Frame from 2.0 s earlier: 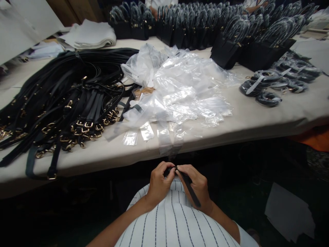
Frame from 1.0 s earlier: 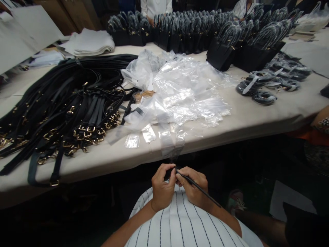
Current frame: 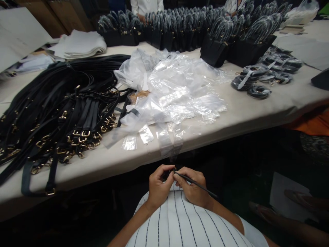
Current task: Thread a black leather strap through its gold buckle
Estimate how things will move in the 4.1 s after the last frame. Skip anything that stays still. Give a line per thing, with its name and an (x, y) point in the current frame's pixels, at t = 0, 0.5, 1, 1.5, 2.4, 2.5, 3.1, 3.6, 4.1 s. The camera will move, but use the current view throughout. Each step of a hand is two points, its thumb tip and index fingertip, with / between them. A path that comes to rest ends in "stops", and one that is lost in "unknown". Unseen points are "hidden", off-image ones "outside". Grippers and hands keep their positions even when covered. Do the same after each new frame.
black leather strap with gold buckle: (177, 173) (179, 167) (179, 168) (180, 169) (179, 189) (177, 189) (174, 189) (173, 171) (174, 172)
left hand: (173, 172)/(174, 167) (177, 170)/(177, 163) (178, 169)/(177, 164) (178, 170)/(178, 164) (177, 181)/(176, 178) (176, 179)/(176, 176) (176, 177)/(175, 170) (174, 170)/(172, 160) (174, 174)/(177, 164)
right hand: (177, 175)/(176, 179) (183, 165)/(182, 174) (183, 164)/(184, 171) (183, 166)/(184, 174) (180, 190)/(176, 192) (179, 190)/(174, 191) (178, 186)/(172, 186) (181, 171)/(176, 163) (178, 175)/(180, 173)

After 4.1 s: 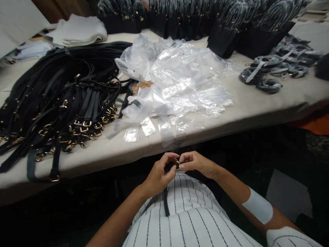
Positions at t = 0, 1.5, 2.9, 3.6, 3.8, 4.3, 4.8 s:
black leather strap with gold buckle: (176, 165) (178, 179) (174, 185) (174, 180) (174, 180) (175, 181) (175, 184)
left hand: (176, 167)/(179, 157) (179, 169)/(184, 161) (174, 182)/(168, 187) (174, 178)/(177, 184) (175, 178)/(177, 184) (175, 181)/(177, 185) (176, 185)/(178, 186)
right hand: (179, 167)/(181, 166) (177, 189)/(174, 182) (176, 187)/(177, 188) (177, 179)/(178, 180) (177, 180)/(179, 180) (176, 181)/(178, 181) (179, 185)/(179, 185)

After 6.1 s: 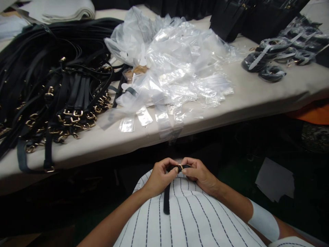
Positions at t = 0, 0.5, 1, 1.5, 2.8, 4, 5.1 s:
black leather strap with gold buckle: (179, 168) (176, 170) (174, 171) (174, 163) (187, 157) (183, 159) (171, 158)
left hand: (179, 168)/(180, 166) (175, 171)/(177, 168) (173, 171)/(176, 168) (172, 158)/(176, 156) (188, 161)/(184, 161) (184, 162)/(180, 161) (171, 155)/(172, 160)
right hand: (182, 171)/(183, 169) (178, 173)/(179, 171) (177, 173)/(178, 172) (179, 159)/(177, 154) (192, 151)/(188, 157) (188, 165)/(185, 161) (176, 167)/(166, 161)

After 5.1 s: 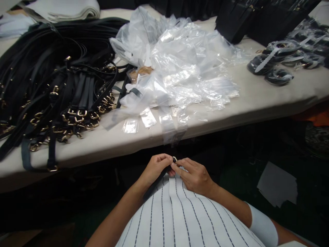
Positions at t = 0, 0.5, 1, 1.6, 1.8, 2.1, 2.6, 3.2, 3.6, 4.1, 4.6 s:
black leather strap with gold buckle: (174, 161) (179, 170) (178, 173) (176, 172) (175, 172) (176, 174) (175, 178) (175, 181) (174, 183) (174, 184) (171, 169)
left hand: (175, 158)/(175, 163) (180, 169)/(180, 170) (178, 177)/(179, 173) (176, 174)/(176, 172) (176, 175)/(176, 173) (176, 175)/(176, 174) (176, 180)/(177, 178) (175, 183)/(176, 180) (175, 183)/(176, 181) (175, 184)/(173, 182) (171, 169)/(175, 164)
right hand: (180, 170)/(170, 164) (182, 169)/(176, 164) (181, 176)/(182, 175) (177, 172)/(178, 173) (177, 174)/(178, 174) (178, 175)/(178, 175) (179, 180)/(179, 179) (177, 182)/(180, 180) (176, 188)/(181, 185) (174, 187)/(179, 184) (179, 167)/(172, 158)

